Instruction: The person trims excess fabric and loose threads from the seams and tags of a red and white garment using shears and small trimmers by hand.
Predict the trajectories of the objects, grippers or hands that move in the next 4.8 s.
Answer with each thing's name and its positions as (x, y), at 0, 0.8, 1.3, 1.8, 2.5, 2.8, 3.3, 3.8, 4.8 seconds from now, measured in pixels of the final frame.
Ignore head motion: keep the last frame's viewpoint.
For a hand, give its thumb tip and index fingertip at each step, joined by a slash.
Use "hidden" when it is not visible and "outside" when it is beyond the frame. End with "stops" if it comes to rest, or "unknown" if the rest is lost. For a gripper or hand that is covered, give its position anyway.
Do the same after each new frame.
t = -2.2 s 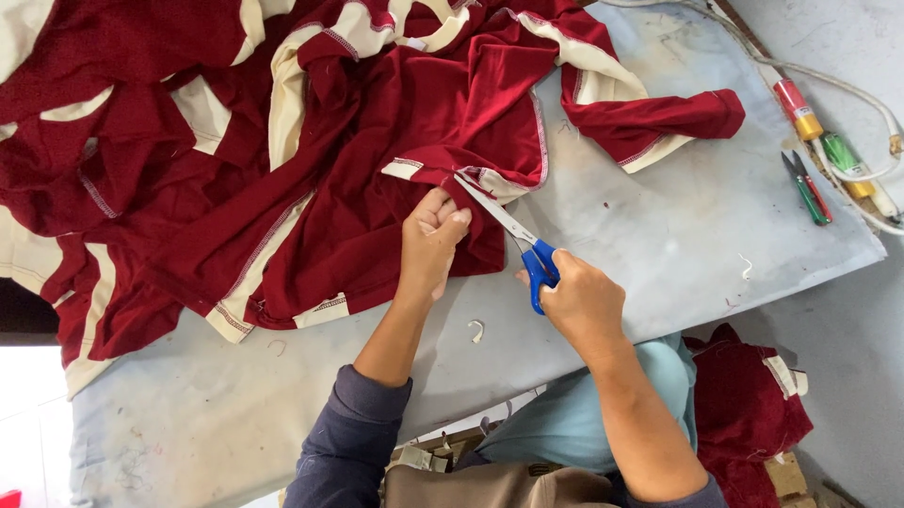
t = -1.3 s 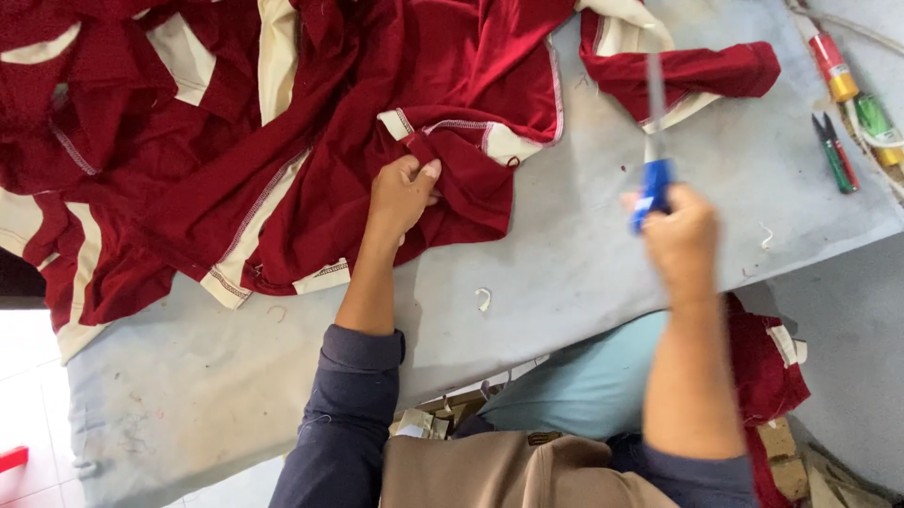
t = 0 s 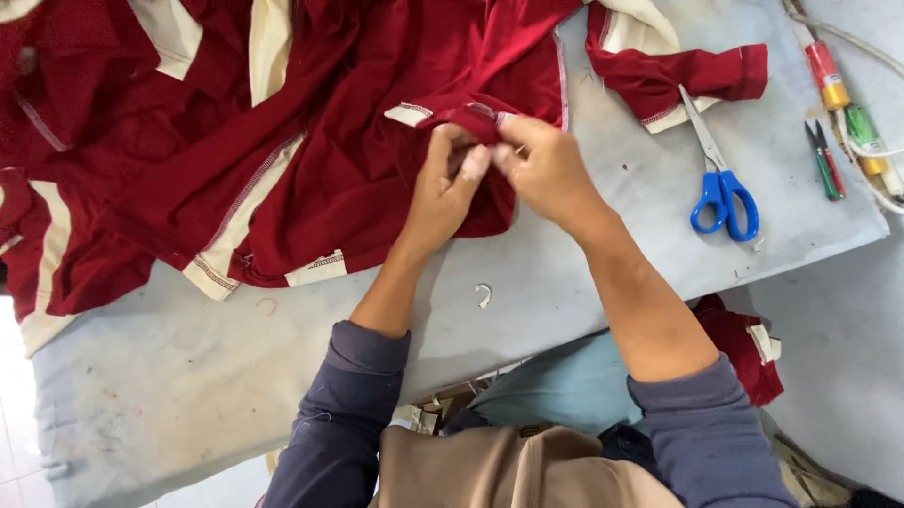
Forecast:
red and cream garment: (438, 92) (485, 79) (612, 54) (502, 140) (506, 162) (527, 129) (499, 168) (499, 168) (479, 155)
left hand: (487, 153)/(481, 137) outside/(561, 6) outside (262, 75)/(304, 28) (367, 146)/(352, 163) unknown
right hand: (499, 154)/(496, 124) (468, 167)/(478, 162) (891, 47)/outside (668, 290)/(659, 272) (660, 301)/(648, 276) (740, 281)/(709, 273) (595, 250)/(585, 246) (709, 175)/(739, 160) (503, 251)/(507, 248)

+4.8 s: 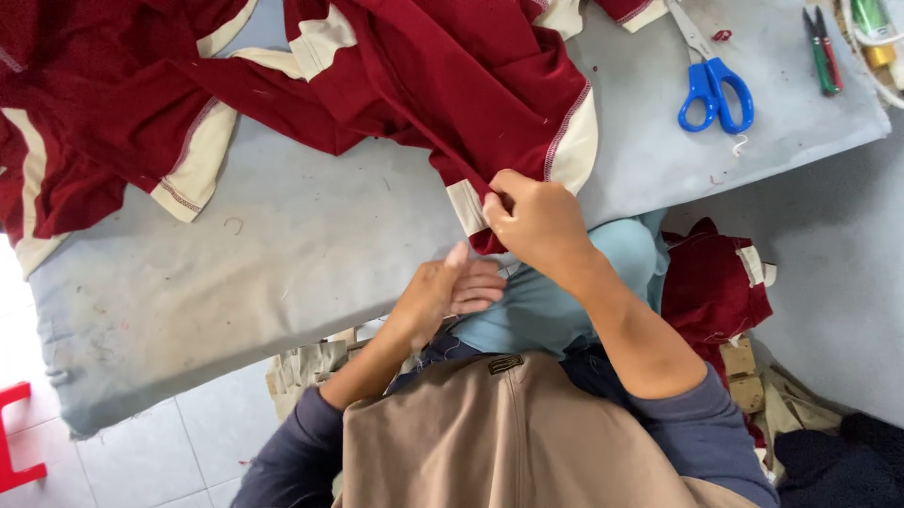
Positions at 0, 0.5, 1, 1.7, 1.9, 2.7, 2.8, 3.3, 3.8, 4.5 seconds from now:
green and red thread snips: (823, 52) (823, 52) (846, 80) (581, 222) (604, 197) (605, 224) (605, 222) (589, 241) (606, 232) (597, 342)
red and cream garment: (459, 92) (483, 47) (471, 54) (484, 56) (480, 58) (485, 56) (482, 56) (480, 57) (480, 56) (480, 66)
left hand: (465, 245)/(499, 269) (483, 156)/(516, 142) (499, 162)/(546, 163) (507, 174)/(547, 197) (511, 176)/(543, 196) (522, 183)/(563, 195) (526, 185)/(565, 196) (524, 188)/(562, 203) (544, 198)/(570, 218) (531, 181)/(564, 209)
right hand: (490, 201)/(495, 198) (599, 161)/(593, 159) (832, 108)/(850, 90) (544, 214)/(548, 190) (565, 202)/(559, 200) (578, 227)/(596, 219) (580, 225)/(595, 219) (565, 246)/(569, 235) (565, 228)/(559, 222) (565, 342)/(559, 343)

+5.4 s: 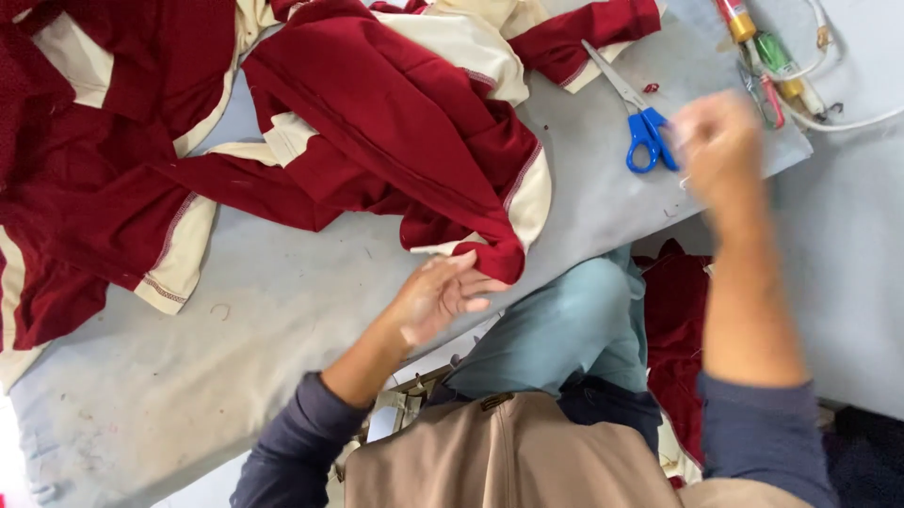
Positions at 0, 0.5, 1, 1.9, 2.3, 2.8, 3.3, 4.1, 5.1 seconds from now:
blue-handled shears: (640, 111) (640, 111) (640, 111) (621, 101) (611, 112) (540, 265) (549, 281) (543, 286) (561, 294)
left hand: (473, 256)/(492, 266) (431, 230)/(437, 255) (366, 135)/(366, 144) (457, 233)/(447, 238) (457, 250)/(452, 250) (442, 229)/(415, 192) (449, 241)/(445, 248) (472, 255)/(468, 241) (473, 270)/(465, 247)
right hand: (676, 130)/(673, 121) (523, 245)/(518, 235) (555, 155)/(558, 146) (634, 134)/(653, 125) (628, 142)/(635, 149) (565, 316)/(580, 272) (578, 330)/(588, 292) (554, 337)/(573, 308) (579, 343)/(600, 323)

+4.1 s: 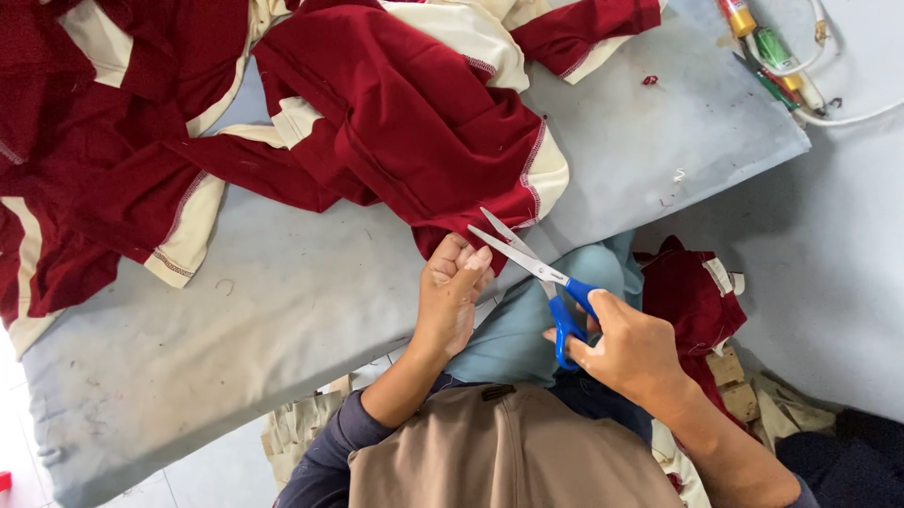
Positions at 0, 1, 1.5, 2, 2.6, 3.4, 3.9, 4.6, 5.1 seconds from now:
blue-handled shears: (558, 284) (577, 295) (584, 296) (572, 291) (561, 284) (558, 279) (570, 272) (563, 257) (563, 259)
left hand: (485, 255)/(481, 241) (485, 271)/(477, 248) (485, 264)/(475, 241) (494, 273)/(483, 243) (488, 269)/(476, 239) (484, 266)/(473, 236) (474, 239)/(470, 213) (469, 223)/(457, 220) (463, 211)/(450, 214)
right hand: (564, 339)/(584, 311) (590, 346)/(612, 327) (601, 339)/(619, 325) (589, 338)/(607, 319) (578, 334)/(598, 312) (575, 330)/(594, 305) (584, 324)/(606, 300) (572, 312)/(616, 297) (579, 300)/(620, 307)

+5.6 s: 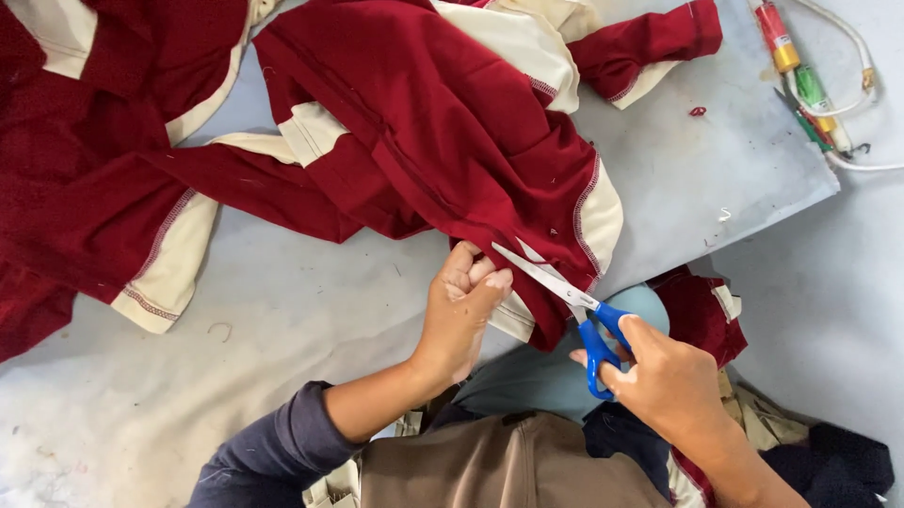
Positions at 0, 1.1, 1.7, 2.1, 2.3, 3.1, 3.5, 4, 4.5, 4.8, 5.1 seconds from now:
blue-handled shears: (585, 306) (583, 299) (565, 286) (569, 282) (554, 270) (552, 262) (545, 258) (548, 251) (549, 245) (527, 233) (542, 236)
left hand: (505, 276)/(492, 271) (502, 279)/(482, 279) (493, 274)/(484, 227) (484, 254)/(473, 207) (489, 255)/(476, 204) (482, 245)/(469, 198) (468, 233)/(451, 182) (451, 219)/(436, 173) (446, 210)/(425, 164) stops
right hand: (581, 357)/(628, 348) (586, 341)/(626, 340) (565, 335)/(597, 320) (561, 334)/(598, 317) (557, 325)/(591, 307) (572, 314)/(592, 299) (552, 309)/(581, 291) (573, 305)/(588, 289) (569, 299)/(586, 275) (537, 284)/(562, 266) (565, 286)/(582, 268)

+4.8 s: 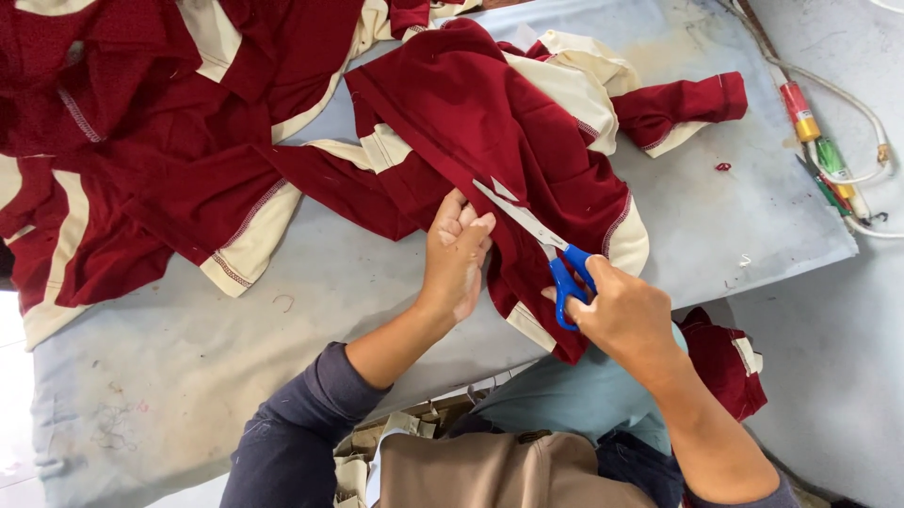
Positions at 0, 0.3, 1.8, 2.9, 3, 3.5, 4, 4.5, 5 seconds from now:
blue-handled shears: (557, 248) (569, 255) (582, 224) (764, 330) (784, 359) (703, 340) (654, 397) (652, 399) (660, 413)
red and cream garment: (489, 161) (488, 163) (487, 164) (550, 192) (572, 203) (531, 192) (525, 187) (539, 186) (544, 192)
left hand: (491, 222)/(479, 180) (492, 222)/(478, 177) (542, 270)/(539, 238) (443, 95)/(462, 86) (492, 82)/(495, 49) (479, 122)/(459, 108) (542, 302)/(550, 288) (577, 276)/(564, 293) (589, 276)/(575, 293)
right hand: (561, 295)/(586, 282) (587, 303)/(604, 287) (541, 269)/(554, 262) (680, 353)/(694, 351) (694, 379)/(706, 371) (646, 370)/(657, 364) (641, 454)/(668, 439) (636, 451)/(666, 438) (638, 462)/(673, 447)

